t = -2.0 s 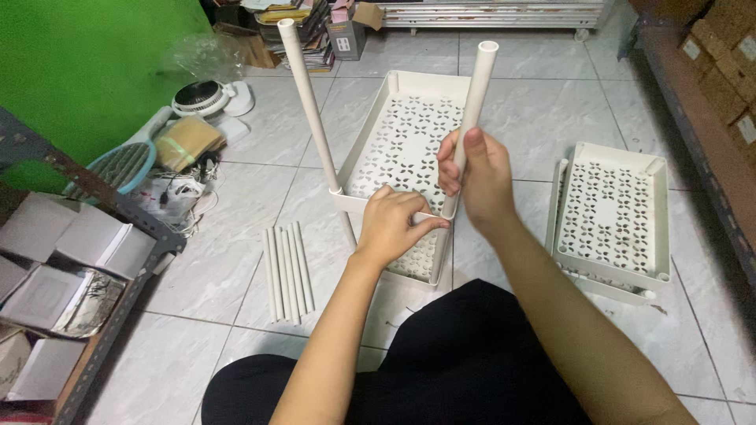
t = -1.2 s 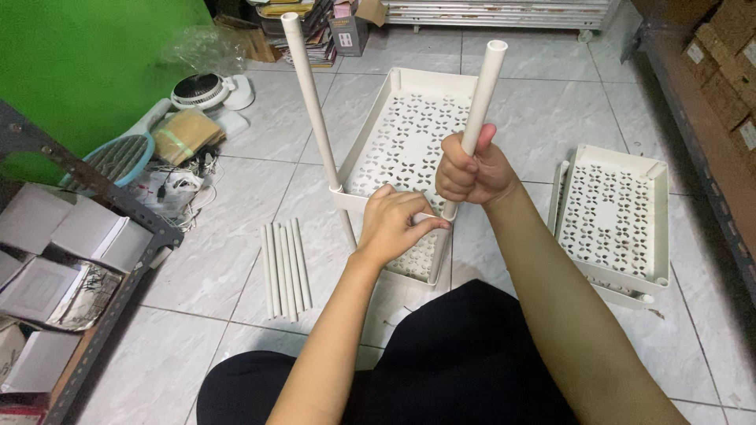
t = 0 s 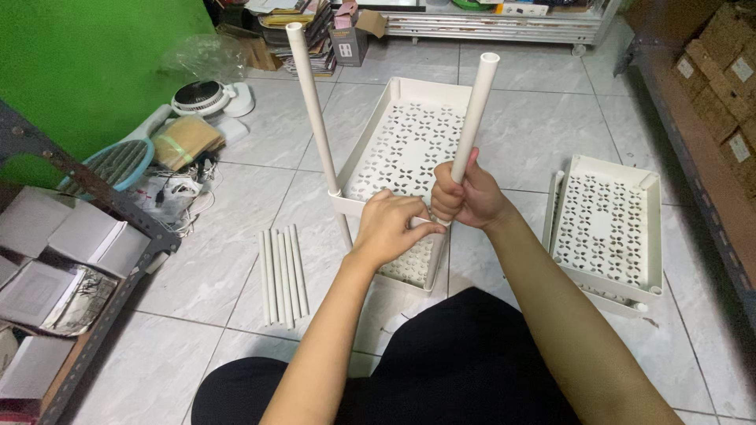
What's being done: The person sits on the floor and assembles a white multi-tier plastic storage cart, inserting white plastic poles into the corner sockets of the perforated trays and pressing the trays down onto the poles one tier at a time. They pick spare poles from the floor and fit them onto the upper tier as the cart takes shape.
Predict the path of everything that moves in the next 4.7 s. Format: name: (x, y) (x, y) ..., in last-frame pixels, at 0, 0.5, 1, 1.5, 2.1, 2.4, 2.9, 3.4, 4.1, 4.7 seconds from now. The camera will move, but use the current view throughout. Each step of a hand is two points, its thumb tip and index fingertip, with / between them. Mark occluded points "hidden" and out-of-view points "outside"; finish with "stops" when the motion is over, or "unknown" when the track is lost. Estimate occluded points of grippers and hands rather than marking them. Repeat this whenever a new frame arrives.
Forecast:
white tiered plastic cart: (404, 163) (403, 165) (406, 164) (407, 158) (419, 157) (422, 157) (427, 157) (421, 163) (415, 163) (406, 169)
white plastic pole: (468, 136) (466, 133) (474, 131) (461, 131) (373, 130) (351, 127) (327, 118) (303, 106) (283, 77) (289, 62)
left hand: (444, 232)/(421, 227) (445, 231)/(419, 222) (445, 230)/(420, 223) (443, 231)/(417, 214) (385, 213)/(377, 205) (368, 208)/(348, 191) (392, 211)/(411, 197) (422, 191)/(425, 173) (411, 193)/(420, 190) (408, 210)/(406, 210)
right hand: (476, 147)/(463, 192) (480, 144)/(452, 165) (481, 132)/(465, 168) (453, 203)/(452, 184) (401, 205)/(413, 196) (437, 177)/(441, 172) (434, 187)/(435, 178) (458, 185)/(468, 182) (462, 213)/(475, 207) (435, 242)/(450, 213)

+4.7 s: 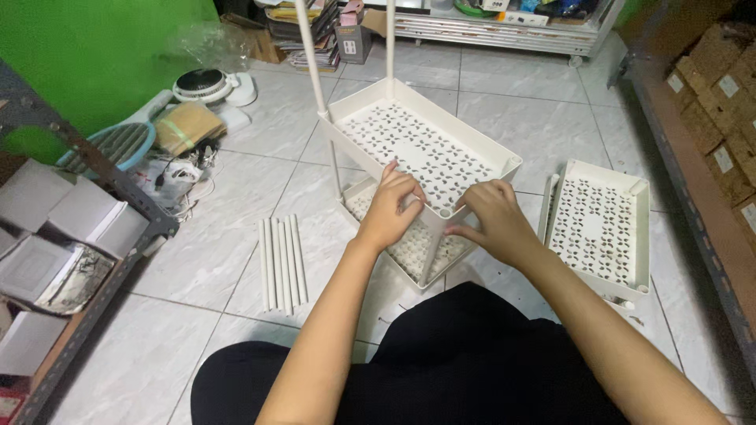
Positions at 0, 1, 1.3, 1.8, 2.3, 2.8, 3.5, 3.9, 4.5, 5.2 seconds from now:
white tiered plastic cart: (417, 165) (427, 164) (427, 164) (427, 164) (427, 164) (427, 164) (421, 154) (418, 154) (420, 148) (421, 148)
white plastic pole: (311, 53) (330, 46) stops
white plastic pole: (299, 259) (299, 259) (299, 259) (310, 255) (313, 232) (346, 160) (476, 112) (468, 112) (450, 118) (448, 119)
left hand: (419, 204)/(417, 204) (301, 247)/(303, 233) (296, 261)/(294, 245) (311, 279)/(307, 254) (308, 252)/(300, 234) (357, 212)/(353, 186) (419, 196)/(429, 194) stops
right hand: (444, 237)/(459, 209) (328, 259)/(329, 240) (321, 267)/(327, 251) (318, 275)/(324, 257) (321, 256)/(321, 243) (366, 206)/(362, 185) (453, 153)/(442, 151) (447, 148)/(434, 161) (424, 164)/(436, 183) (433, 132)/(436, 158)

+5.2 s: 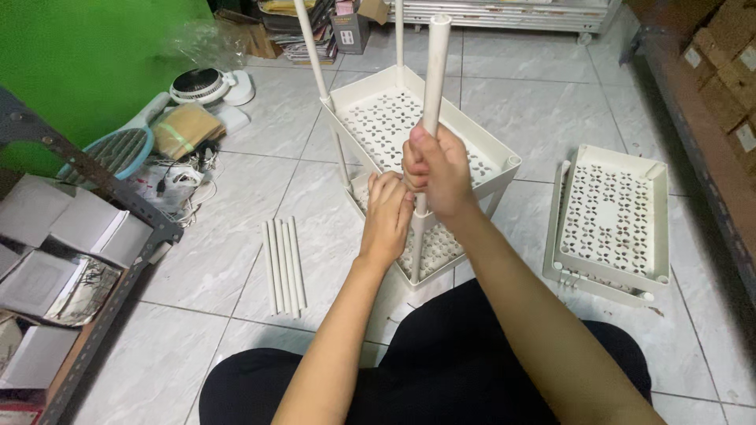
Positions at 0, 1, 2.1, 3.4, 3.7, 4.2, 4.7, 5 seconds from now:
white plastic pole: (312, 48) (312, 48) (312, 48) (312, 48) (312, 48) (312, 48) (300, 21) (309, 15)
white plastic pole: (431, 116) (437, 120) (432, 126) (429, 129) (432, 128) (428, 130) (420, 123) (396, 123)
left hand: (411, 195)/(414, 193) (412, 196)/(411, 201) (411, 198)/(410, 204) (410, 197)/(410, 204) (409, 197)/(413, 200) (408, 198)/(418, 197) (429, 213)/(412, 187) (411, 215)/(404, 192)
right hand: (419, 129)/(423, 156) (441, 107)/(434, 148) (454, 98)/(435, 157) (449, 105)/(426, 150) (447, 128)/(423, 165) (445, 127)/(424, 168) (435, 194)/(435, 183) (428, 212)/(435, 201)

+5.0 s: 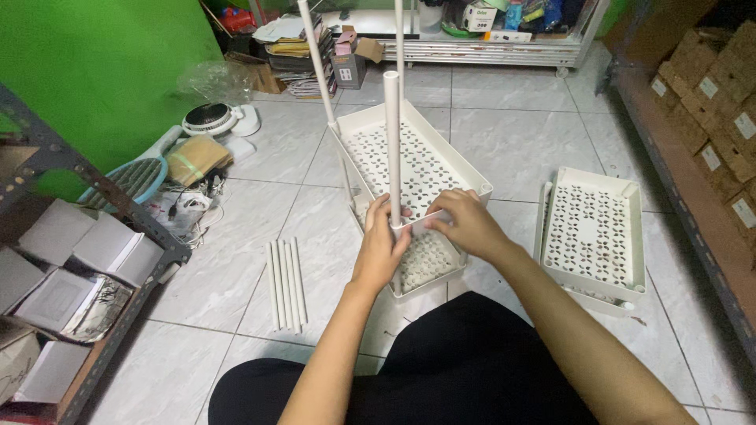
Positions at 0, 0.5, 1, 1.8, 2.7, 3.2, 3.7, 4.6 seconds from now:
white tiered plastic cart: (406, 169) (411, 169) (407, 169) (410, 172) (429, 175) (436, 173) stops
white plastic pole: (317, 60) (343, 40) (359, 51) (407, 56) (457, 63) stops
white plastic pole: (393, 148) (364, 140) (349, 134) (310, 114) (325, 96) (332, 114) stops
left hand: (408, 230)/(402, 209) (390, 238)/(408, 203) (427, 227)/(437, 208) (416, 238)/(403, 228) (399, 237)/(394, 224) (315, 265)/(330, 243) (306, 292)/(306, 273) (312, 289)/(305, 275)
right hand: (424, 227)/(430, 217) (413, 228)/(415, 211) (441, 223)/(451, 213) (422, 241)/(430, 218) (408, 244)/(419, 222) (344, 252)/(340, 235) (320, 282)/(320, 270) (308, 283)/(323, 284)

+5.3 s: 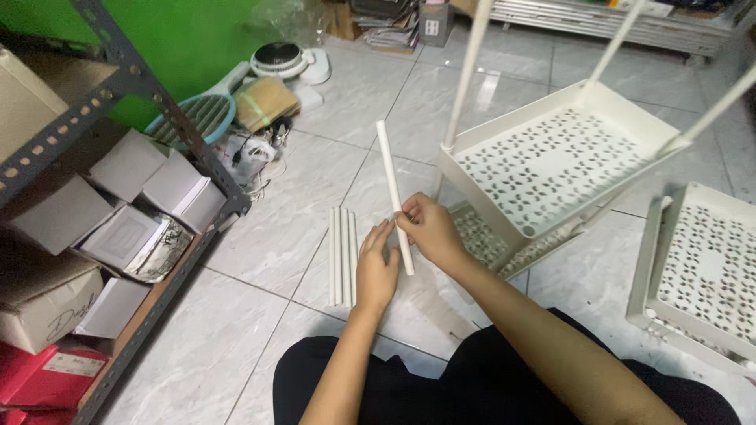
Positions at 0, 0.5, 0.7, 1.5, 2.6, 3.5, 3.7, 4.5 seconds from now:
white plastic pole: (395, 198) (491, 138) (545, 98) (592, 125) (617, 145) (592, 145) stops
left hand: (395, 249)/(391, 222) (462, 224)/(466, 190) (498, 220)/(506, 187) (520, 251)/(501, 228) (519, 252)/(501, 232) (515, 250)/(497, 232) (518, 255)/(496, 235) (512, 252)/(494, 233)
right hand: (397, 215)/(403, 214) (483, 178)/(484, 154) (530, 156)/(530, 130) (551, 146)/(532, 175) (585, 127)/(564, 154) (590, 139)/(541, 166) (592, 126)/(547, 177) (590, 138)/(539, 162)

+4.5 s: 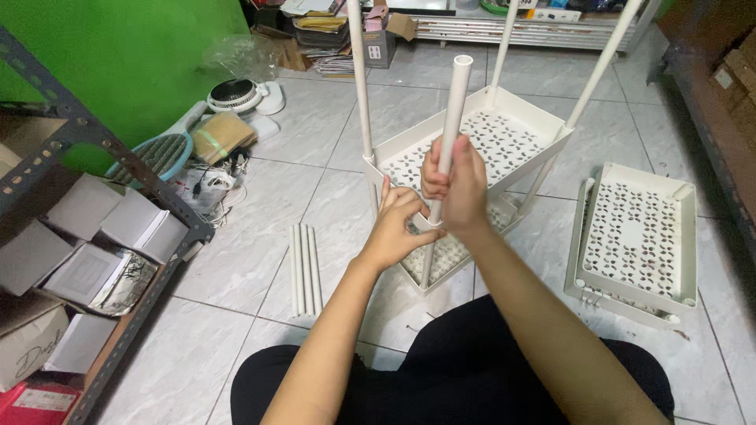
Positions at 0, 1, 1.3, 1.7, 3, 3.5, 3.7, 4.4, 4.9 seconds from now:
left hand: (441, 237)/(425, 223) (437, 238)/(423, 223) (441, 241)/(424, 226) (438, 239)/(423, 225) (435, 238)/(425, 224) (442, 243)/(424, 229) (442, 244)/(425, 229) (454, 236)/(427, 213) (581, 263)/(559, 227)
right hand: (470, 132)/(438, 157) (469, 139)/(437, 170) (468, 126)/(450, 176) (466, 143)/(432, 171) (439, 154)/(429, 168) (443, 161)/(449, 181) (446, 163)/(450, 181) (458, 176)/(460, 161) (590, 204)/(628, 185)

